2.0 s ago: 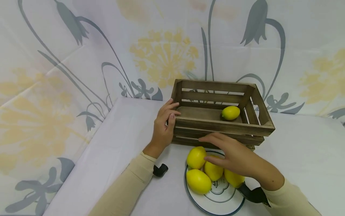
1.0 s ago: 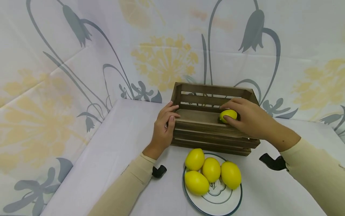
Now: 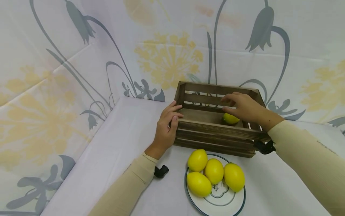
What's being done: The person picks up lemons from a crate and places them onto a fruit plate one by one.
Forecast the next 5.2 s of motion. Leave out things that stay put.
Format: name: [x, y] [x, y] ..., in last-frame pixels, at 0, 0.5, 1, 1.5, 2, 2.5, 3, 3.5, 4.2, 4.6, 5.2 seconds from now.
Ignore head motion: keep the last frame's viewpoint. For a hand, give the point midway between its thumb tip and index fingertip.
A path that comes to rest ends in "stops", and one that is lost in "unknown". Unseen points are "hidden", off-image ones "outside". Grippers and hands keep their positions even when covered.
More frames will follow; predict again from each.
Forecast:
yellow lemon: [231, 118] [231, 118] [231, 118] [231, 117] [231, 115] [231, 116] [229, 116] [227, 118] [226, 119] stops
right hand: [223, 106] [221, 109] [222, 108] [224, 108] [228, 112] [230, 114] [229, 115] [228, 117] [227, 120] stops

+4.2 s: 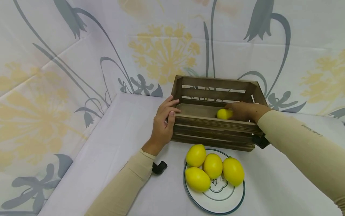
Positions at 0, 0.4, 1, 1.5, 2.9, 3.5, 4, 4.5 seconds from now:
yellow lemon: [224, 114] [224, 114] [223, 114] [223, 115] [220, 99] [224, 100] [226, 117] [225, 135]
right hand: [226, 114] [225, 115] [224, 114] [224, 115] [220, 98] [224, 102] [230, 120] [228, 137]

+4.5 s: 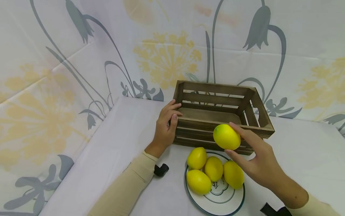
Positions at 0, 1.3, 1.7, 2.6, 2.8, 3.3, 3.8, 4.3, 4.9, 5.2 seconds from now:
yellow lemon: [226, 137] [223, 170] [223, 172] [222, 175] [222, 175] [222, 175] [222, 174] [222, 174] [220, 177] [220, 178]
right hand: [229, 139] [223, 170] [222, 172] [220, 176] [220, 176] [220, 176] [219, 176] [219, 175] [217, 178] [216, 179]

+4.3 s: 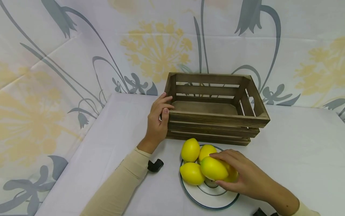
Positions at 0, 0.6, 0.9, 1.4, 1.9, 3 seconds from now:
yellow lemon: [214, 169] [212, 171] [212, 172] [212, 173] [212, 187] [212, 187]
yellow lemon: [190, 150] [190, 150] [190, 150] [190, 150] [190, 150] [170, 151]
right hand: [214, 169] [211, 172] [211, 173] [211, 174] [208, 165] [173, 151]

